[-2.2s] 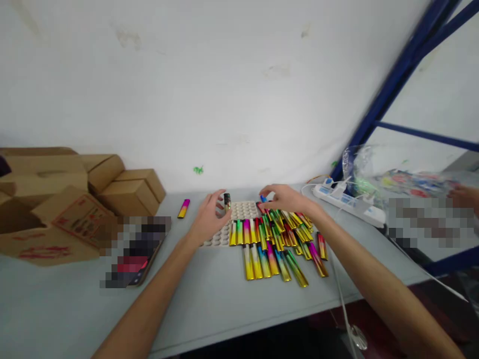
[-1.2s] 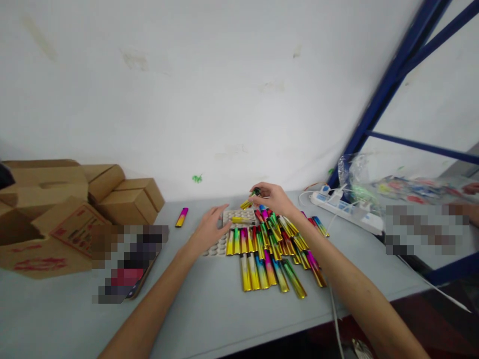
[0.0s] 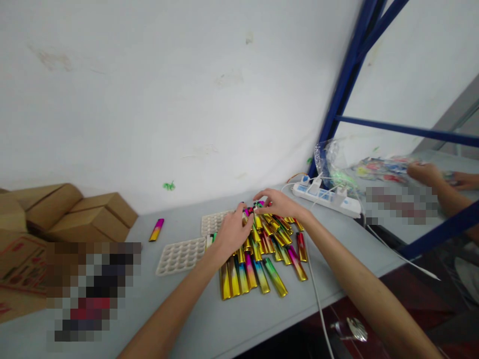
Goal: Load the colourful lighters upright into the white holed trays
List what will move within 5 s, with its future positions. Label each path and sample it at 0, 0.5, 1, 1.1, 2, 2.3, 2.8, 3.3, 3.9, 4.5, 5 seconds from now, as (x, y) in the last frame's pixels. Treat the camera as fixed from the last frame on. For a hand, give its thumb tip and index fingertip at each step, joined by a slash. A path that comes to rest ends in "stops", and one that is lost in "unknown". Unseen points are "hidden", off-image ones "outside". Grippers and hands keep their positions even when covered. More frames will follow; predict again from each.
white holed tray: (182, 255) (182, 255) (182, 255) (182, 255) (180, 256) (178, 255) (192, 250) (194, 253) (196, 253) (191, 261) (191, 264)
red and gold lighter: hidden hidden hidden hidden (241, 215) (241, 213) (237, 202) (230, 211) (235, 212) (204, 232) (172, 245)
left hand: (252, 214)/(250, 209) (249, 249)/(243, 224) (275, 236)/(267, 215) (274, 236)/(266, 214) (186, 270)/(189, 244) (185, 270)/(187, 247) (199, 267)/(201, 240) (202, 269)/(203, 243) (202, 269)/(202, 243) (191, 283)/(193, 253) (180, 288)/(177, 260)
right hand: (256, 211)/(254, 202) (256, 213)/(254, 201) (264, 211)/(258, 206) (264, 210)/(258, 205) (241, 214)/(234, 211) (240, 215)/(234, 210) (232, 199)/(231, 198) (227, 200)/(232, 224) (226, 211)/(239, 223) (201, 237)/(211, 241) (172, 249)/(182, 246)

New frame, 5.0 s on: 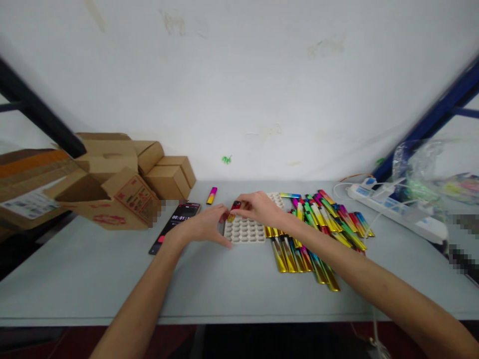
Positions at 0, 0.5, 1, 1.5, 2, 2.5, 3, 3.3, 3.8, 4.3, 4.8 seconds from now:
red and gold lighter: (234, 209) (229, 212) stops
silver and gold lighter: (286, 222) (286, 222) (286, 222) (286, 222) (286, 222) (284, 218) (288, 215) (294, 206) (290, 197) (297, 195) (258, 208)
left hand: (232, 246)/(228, 223) (232, 245)/(229, 220) (233, 242)/(225, 224) (237, 218)/(230, 219) (235, 220)/(229, 220) (234, 222)/(227, 221) (231, 239)/(217, 227) (230, 237)/(217, 228) (230, 236)/(217, 227) (229, 236)/(217, 227) (226, 245)/(222, 225)
right hand: (231, 213)/(237, 213) (227, 218)/(232, 217) (246, 205)/(247, 196) (274, 220)/(278, 212) (280, 210)/(276, 208) (279, 208)/(276, 203) (285, 199)/(275, 198) (284, 202)/(277, 191) (276, 198)/(272, 201) (281, 195)/(294, 208) (253, 213)/(251, 218)

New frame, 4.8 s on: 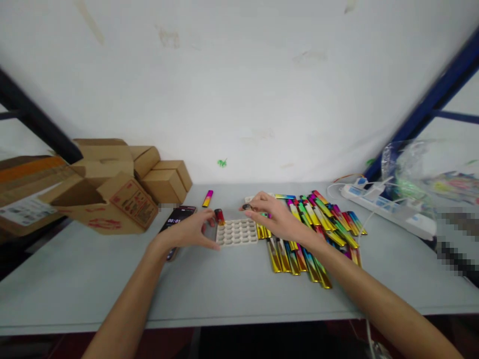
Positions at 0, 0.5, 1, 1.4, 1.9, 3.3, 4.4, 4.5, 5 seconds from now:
silver and gold lighter: (249, 208) (219, 221) stops
green and gold lighter: hidden hidden hidden hidden (285, 219) (293, 197) (280, 203) (267, 207) (229, 220)
left hand: (220, 248)/(217, 227) (221, 250)/(216, 229) (221, 249)/(215, 228) (223, 247)/(215, 229) (227, 223)/(223, 218) (227, 230)/(214, 225) (225, 246)/(217, 226) (224, 248)/(216, 227) (223, 249)/(219, 225)
right hand: (245, 214)/(245, 219) (223, 223)/(220, 218) (222, 223)/(222, 222) (216, 226)/(224, 227) (267, 208)/(268, 209) (284, 193)/(296, 209) (273, 203)/(271, 209) (266, 208)/(263, 215) (222, 223)/(223, 226)

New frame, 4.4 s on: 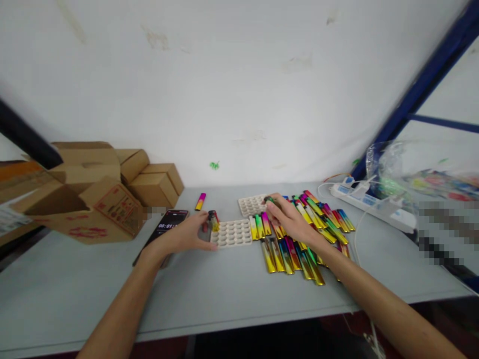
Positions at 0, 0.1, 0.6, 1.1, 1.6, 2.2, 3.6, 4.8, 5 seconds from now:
green and gold lighter: (272, 203) (260, 208) (222, 223) (214, 226) stops
magenta and gold lighter: (266, 223) (266, 223) (266, 223) (266, 223) (266, 223) (267, 221) (277, 208) (211, 232) (212, 232)
right hand: (266, 204)/(265, 211) (259, 209)/(257, 216) (215, 227)/(217, 230) (211, 231)/(211, 226) (212, 236)/(220, 226) (263, 216)/(264, 215) (265, 205)/(273, 216) (211, 236)/(208, 225) (208, 237)/(213, 227)

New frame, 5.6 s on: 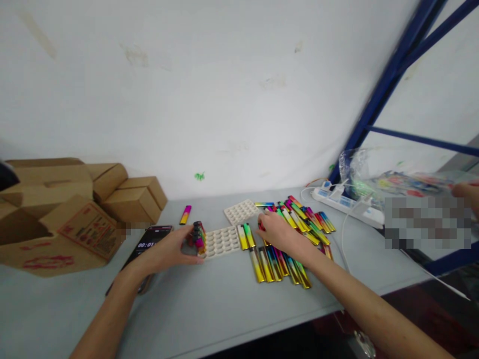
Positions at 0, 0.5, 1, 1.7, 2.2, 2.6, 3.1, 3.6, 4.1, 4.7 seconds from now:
red and gold lighter: (263, 230) (256, 217) (257, 219) (257, 219) (210, 246) (203, 247) (202, 245) (202, 250) stops
green and gold lighter: (249, 235) (249, 235) (249, 235) (249, 235) (249, 235) (249, 235) (249, 235) (250, 231) (250, 227) (264, 219)
right hand: (261, 229)/(262, 228) (247, 221)/(254, 227) (246, 221)/(258, 234) (245, 218)/(251, 228) (201, 249)/(205, 250) (200, 253)/(201, 245) (200, 255)/(201, 252) (221, 239)/(226, 236) (247, 223)/(250, 228) (263, 202)/(257, 223)

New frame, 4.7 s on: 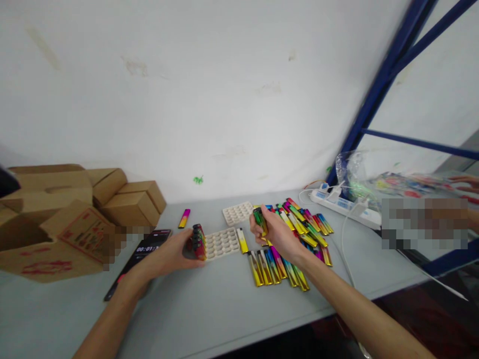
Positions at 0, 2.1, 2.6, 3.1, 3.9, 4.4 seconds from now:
green and gold lighter: (260, 222) (208, 233) stops
silver and gold lighter: (242, 240) (242, 240) (242, 240) (247, 229) (255, 227) (243, 226)
right hand: (260, 205)/(254, 226) (203, 236)/(214, 239) (242, 231)/(242, 227) (242, 227)/(243, 231) (254, 211)/(260, 231) (240, 215)/(233, 224)

